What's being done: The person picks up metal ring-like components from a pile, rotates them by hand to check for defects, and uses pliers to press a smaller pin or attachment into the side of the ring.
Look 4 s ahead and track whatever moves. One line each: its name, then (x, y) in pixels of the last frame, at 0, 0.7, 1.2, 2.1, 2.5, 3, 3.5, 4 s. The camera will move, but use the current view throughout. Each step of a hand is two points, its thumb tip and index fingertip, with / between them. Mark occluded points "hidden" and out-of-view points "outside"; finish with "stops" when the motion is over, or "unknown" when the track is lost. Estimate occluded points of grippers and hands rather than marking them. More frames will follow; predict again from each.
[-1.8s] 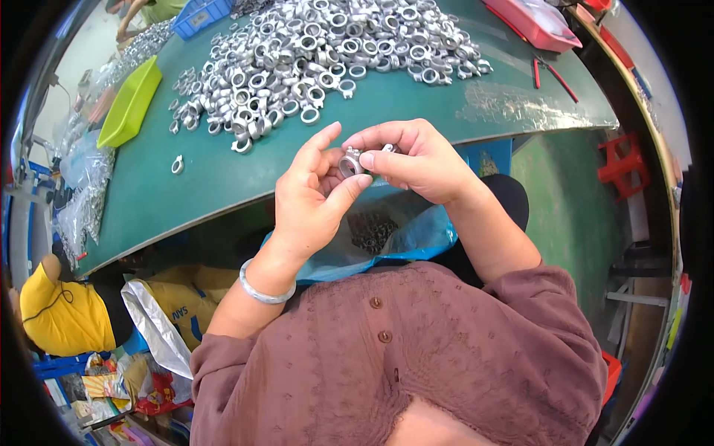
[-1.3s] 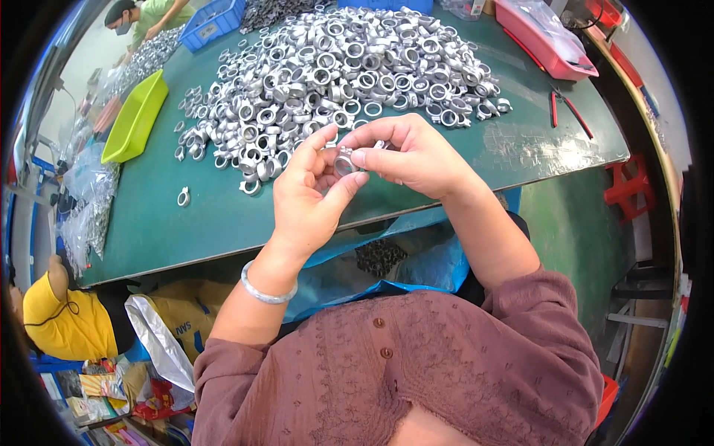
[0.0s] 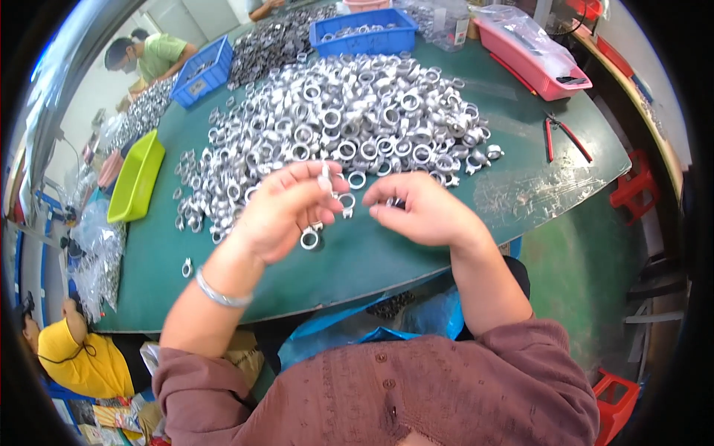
silver metal ring: (393, 203) (380, 191) (362, 181) (344, 207) (349, 203) (348, 197) (353, 196) (346, 197)
left hand: (324, 179)/(338, 167) (306, 47)/(311, 51) (348, 194)/(350, 185) (340, 206)/(345, 203) (337, 206)/(352, 196) (351, 214)/(349, 182) (352, 220)/(327, 156) (351, 215)/(353, 188)
right hand: (378, 213)/(369, 206) (379, 204)/(358, 176) (363, 191)/(358, 138) (349, 218)/(340, 195) (356, 213)/(342, 193) (362, 206)/(349, 175) (356, 207)/(353, 165) (359, 212)/(353, 170)

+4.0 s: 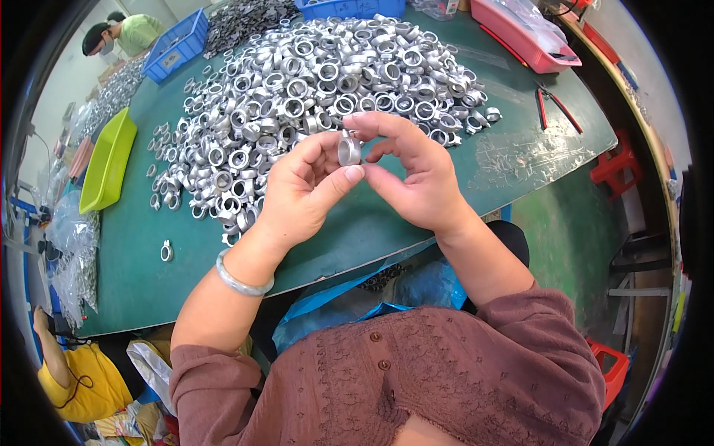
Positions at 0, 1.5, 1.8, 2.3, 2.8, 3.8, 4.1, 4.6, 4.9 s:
silver metal ring: (349, 151) (352, 152) (351, 153) (348, 150) (341, 146) (395, 310) hidden hidden hidden
left hand: (355, 171)/(355, 143) (351, 173)/(343, 133) (354, 170)/(347, 136) (342, 153)/(347, 137) (321, 144)/(352, 132) (385, 316)/(401, 300) (394, 283)/(396, 270) (356, 174)/(347, 148) (353, 170)/(351, 143)
right hand: (364, 168)/(361, 119) (373, 153)/(356, 152) (372, 152)/(360, 154) (364, 162)/(357, 159) (380, 140)/(371, 133) (370, 162)/(358, 150) (370, 172)/(359, 164) (364, 160)/(357, 160) (361, 162)/(355, 161)

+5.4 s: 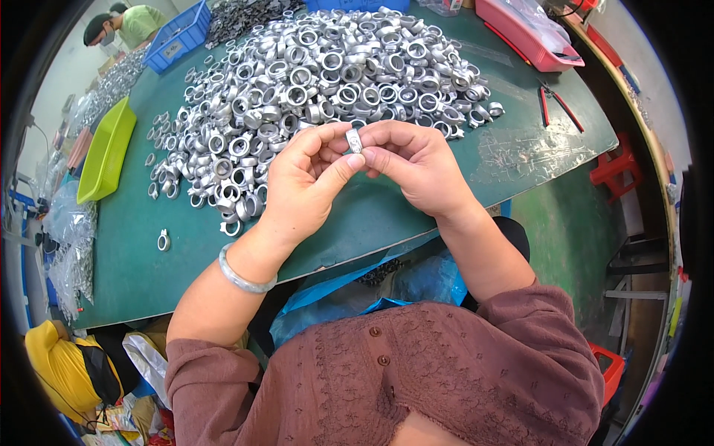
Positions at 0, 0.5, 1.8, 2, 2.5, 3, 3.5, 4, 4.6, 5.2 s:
left hand: (356, 160)/(351, 128) (358, 160)/(354, 138) (362, 170)/(342, 110) (362, 171)/(339, 106) (360, 171)/(347, 117) (351, 171)/(355, 130) (353, 166)/(347, 119) (351, 159)/(347, 123) (352, 159)/(353, 133) (357, 164)/(358, 136)
right hand: (367, 150)/(360, 149) (371, 145)/(364, 149) (373, 151)/(358, 128) (375, 147)/(360, 127) (376, 147)/(359, 127) (374, 151)/(354, 129) (376, 149)/(358, 127) (375, 146)/(359, 126) (375, 141)/(362, 131) (377, 141)/(358, 136)

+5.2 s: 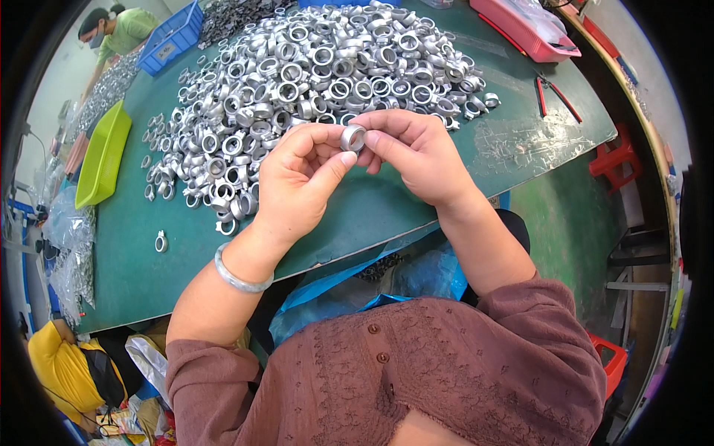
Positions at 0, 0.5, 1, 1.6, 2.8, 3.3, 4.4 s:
silver metal ring: (354, 138) (353, 136) (345, 158) (344, 165) (352, 137) (349, 139) (337, 135)
left hand: (350, 159)/(350, 131) (346, 154)/(346, 129) (329, 139)/(334, 115) (333, 140)/(338, 119) (335, 144)/(346, 127) (338, 142)/(344, 131) (323, 132)/(342, 113)
right hand: (369, 135)/(351, 130) (371, 131)/(353, 131) (354, 172)/(347, 170) (351, 179)/(340, 178) (355, 152)/(353, 148) (354, 154)/(353, 148) (365, 143)/(362, 133)

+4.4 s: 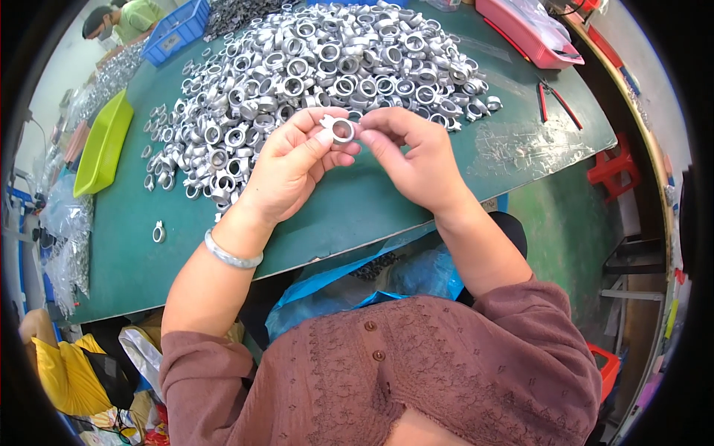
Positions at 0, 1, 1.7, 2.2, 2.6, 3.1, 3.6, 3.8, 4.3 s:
silver metal ring: hidden hidden (398, 122) (356, 141) (351, 153) (354, 148) (358, 147) stops
left hand: (327, 126)/(347, 109) (384, 287)/(396, 269) (370, 188)/(376, 184) (355, 152)/(362, 132) (328, 129)/(352, 164) (333, 132)/(360, 167) (336, 133)/(367, 173) (338, 131)/(369, 175) (362, 157)/(370, 156)
right hand: (368, 140)/(366, 130) (401, 133)/(393, 114) (404, 125)/(400, 111) (373, 156)/(363, 128) (366, 164)/(351, 134) (365, 162)/(352, 136) (365, 154)/(350, 137) (367, 154)/(351, 136) (372, 159)/(357, 128)

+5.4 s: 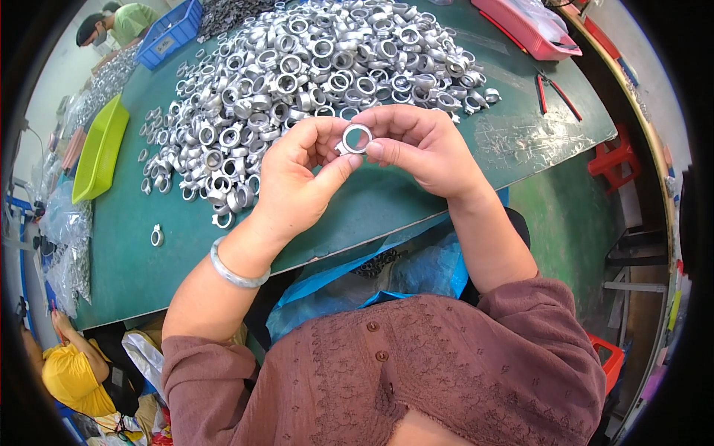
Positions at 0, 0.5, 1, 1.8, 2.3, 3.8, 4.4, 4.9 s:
silver metal ring: (356, 138) (357, 134) (356, 138) (349, 146) (346, 151) (351, 137) (354, 133) (347, 130)
left hand: (356, 160)/(353, 130) (352, 153)/(354, 124) (338, 136)/(347, 112) (330, 129)/(348, 124) (330, 130)/(351, 126) (330, 133)/(347, 119) (343, 139)/(350, 122) (330, 134)/(349, 113)
right hand: (372, 144)/(355, 124) (376, 135)/(358, 123) (368, 146)/(368, 136) (362, 159)/(361, 154) (361, 162)/(364, 157) (371, 138)/(362, 141) (365, 142)/(359, 139) (374, 131)/(364, 124)

